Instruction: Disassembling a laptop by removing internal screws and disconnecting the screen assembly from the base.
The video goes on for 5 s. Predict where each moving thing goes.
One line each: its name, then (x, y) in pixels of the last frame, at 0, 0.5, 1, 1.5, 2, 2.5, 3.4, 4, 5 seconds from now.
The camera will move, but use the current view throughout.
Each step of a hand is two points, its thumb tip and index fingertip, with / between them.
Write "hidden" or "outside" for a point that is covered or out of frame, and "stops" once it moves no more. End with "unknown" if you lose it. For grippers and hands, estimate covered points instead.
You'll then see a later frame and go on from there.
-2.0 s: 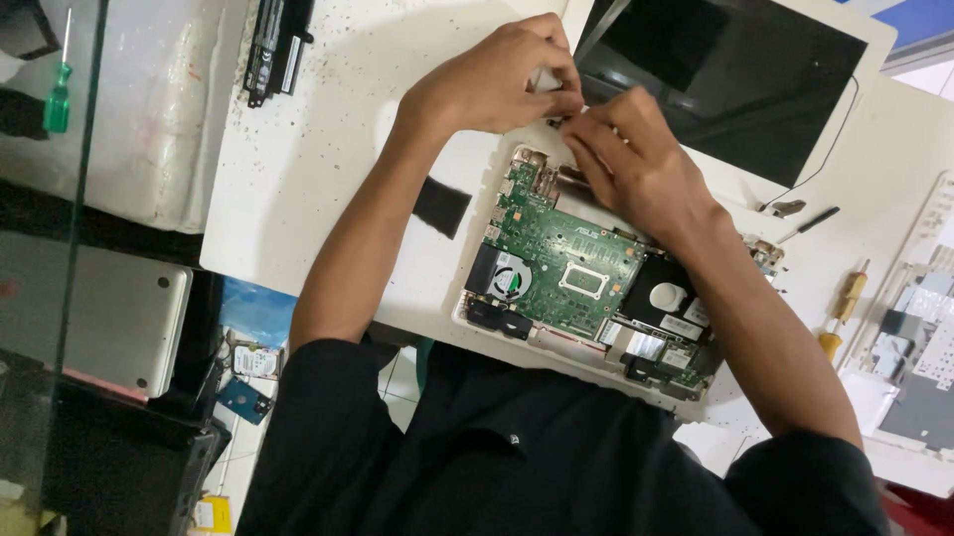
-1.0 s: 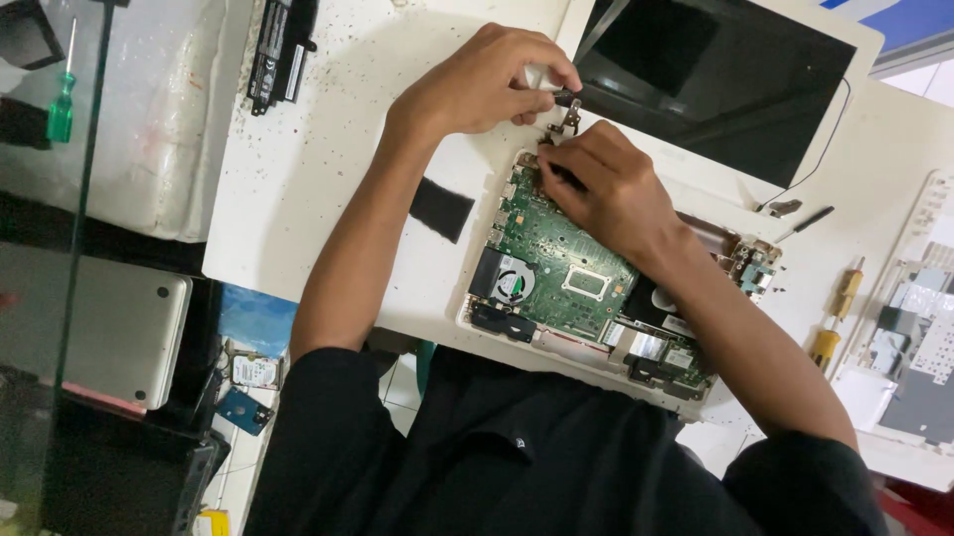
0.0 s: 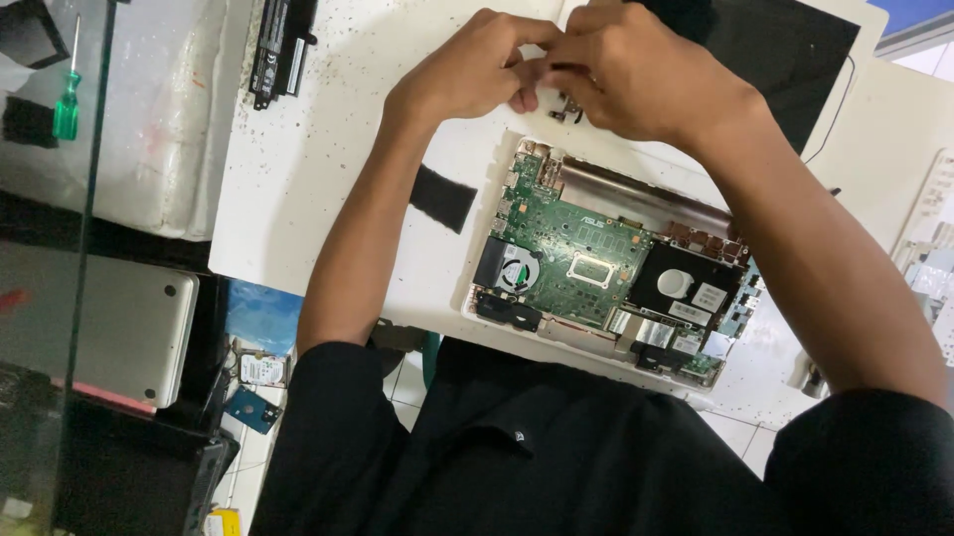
white-framed laptop screen assembly: (739, 54) (739, 54) (739, 54) (739, 54) (739, 54) (740, 62) (859, 21) (891, 69) outside
small black cleaning brush: (575, 70) (578, 151) (563, 132) (626, 133) (865, 128) (880, 121) outside outside outside
right hand: (545, 89)/(534, 89) (566, 154)/(569, 144) (553, 148)/(556, 156) (625, 136)/(627, 138) (896, 103)/(885, 112) (900, 87)/(884, 113) outside outside outside

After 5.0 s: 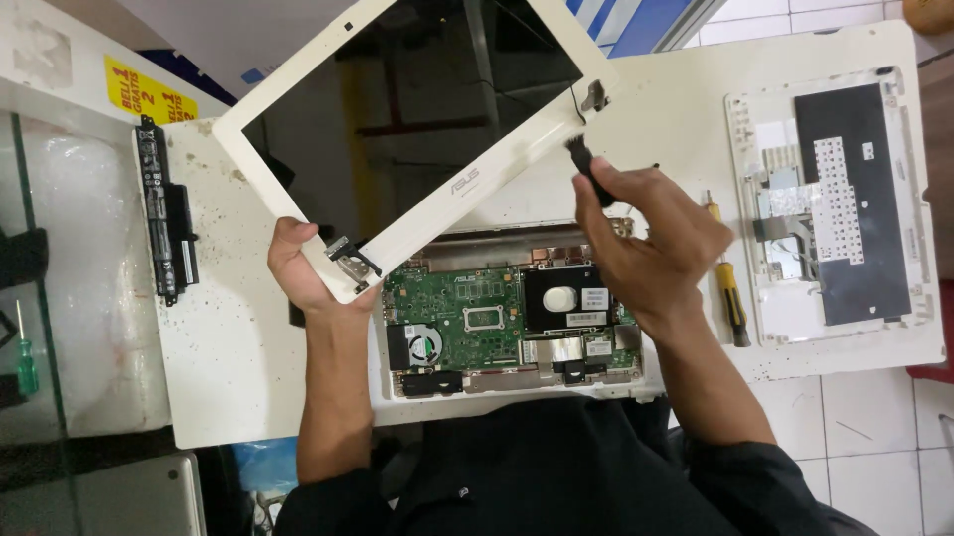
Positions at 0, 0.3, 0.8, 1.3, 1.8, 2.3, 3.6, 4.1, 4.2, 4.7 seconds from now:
white-framed laptop screen assembly: (413, 116) (405, 119) (410, 137) (418, 138) (438, 139) (432, 150) (376, 178) (353, 191) (344, 196) (346, 203)
small black cleaning brush: (590, 171) (584, 157) (573, 151) (532, 181) (466, 269) (429, 281) (405, 327) (403, 318) (419, 345) (403, 321)
left hand: (319, 227)/(315, 232) (320, 255)/(340, 190) (327, 267)/(338, 204) (340, 258)/(351, 218) (353, 243)/(357, 228) (348, 246)/(340, 260) (397, 281)/(404, 265) (435, 285)/(437, 273) (433, 282)/(434, 270) (432, 288)/(429, 274)
right hand: (582, 173)/(598, 172) (577, 150)/(577, 171) (577, 141)/(574, 160) (539, 178)/(536, 172) (454, 265)/(455, 256) (420, 285)/(419, 273) (403, 337)/(399, 333) (395, 315)/(394, 315) (399, 319)/(399, 322) (390, 315)/(388, 317)

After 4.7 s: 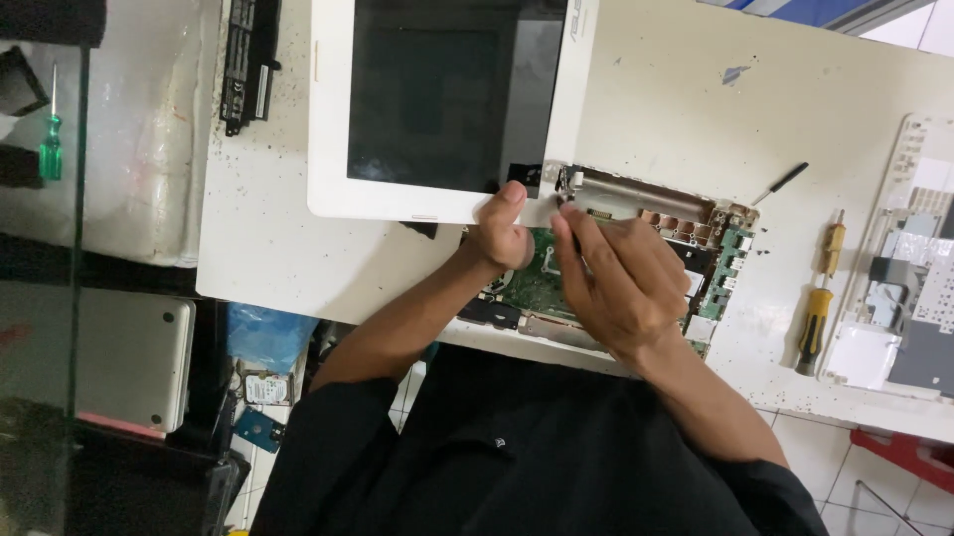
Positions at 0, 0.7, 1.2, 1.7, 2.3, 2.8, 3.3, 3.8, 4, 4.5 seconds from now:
white-framed laptop screen assembly: (450, 82) (519, 60) (565, 34) (728, 55) (737, 16) (709, 20) (706, 24) (705, 28) stops
small black cleaning brush: (571, 223) (576, 228) (734, 206) outside (920, 62) (919, 108) (814, 159) (827, 152) (832, 157) (806, 166)
left hand: (520, 208)/(522, 192) (486, 150)/(511, 117) (483, 127)/(477, 144) (530, 49)/(553, 78) outside outside outside outside stops
right hand: (557, 212)/(555, 213) (576, 238)/(577, 236) (727, 179)/(721, 185) outside/(942, 87) (894, 49)/(888, 86) (917, 81)/(873, 100) (797, 161)/(796, 155) (801, 150)/(795, 156) (812, 147)/(801, 165) (804, 162)/(790, 166)

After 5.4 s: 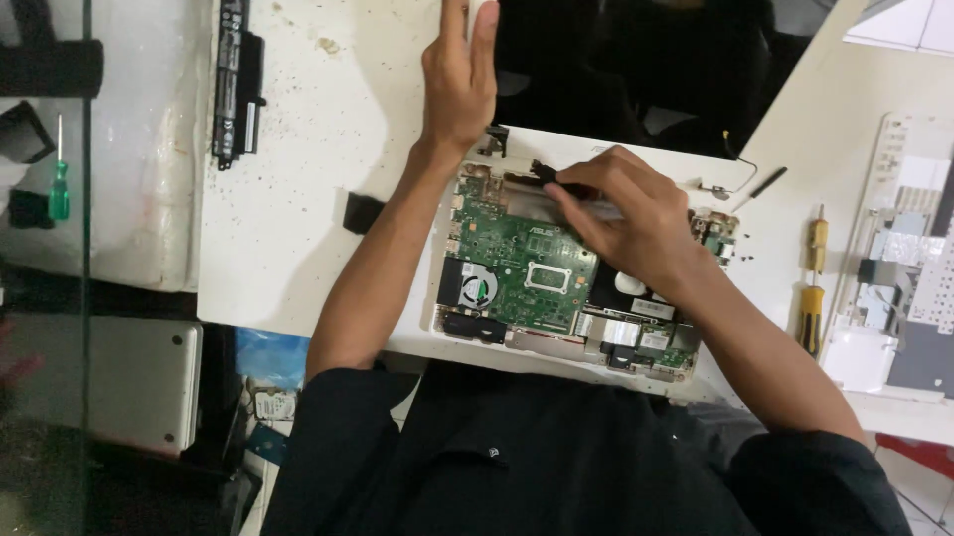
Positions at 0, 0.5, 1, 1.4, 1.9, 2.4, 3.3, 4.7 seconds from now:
white-framed laptop screen assembly: (644, 63) (640, 66) (643, 61) (648, 59) (655, 57) (660, 49) (661, 53) (640, 73)
small black cleaning brush: (560, 182) (512, 176) (508, 175) (518, 174) (525, 172) (610, 120) (911, 8) (845, 72)
left hand: (485, 19)/outside (486, 22)/outside (482, 15)/outside (481, 16)/outside (507, 11)/outside (503, 9)/outside (511, 6)/outside (526, 15)/(498, 7)
right hand: (553, 195)/(563, 180) (500, 168)/(507, 169) (496, 159)/(515, 171) (502, 157)/(520, 169) (511, 157)/(519, 170) (609, 115)/(613, 121) (901, 21)/(893, 27) (848, 48)/(851, 68)

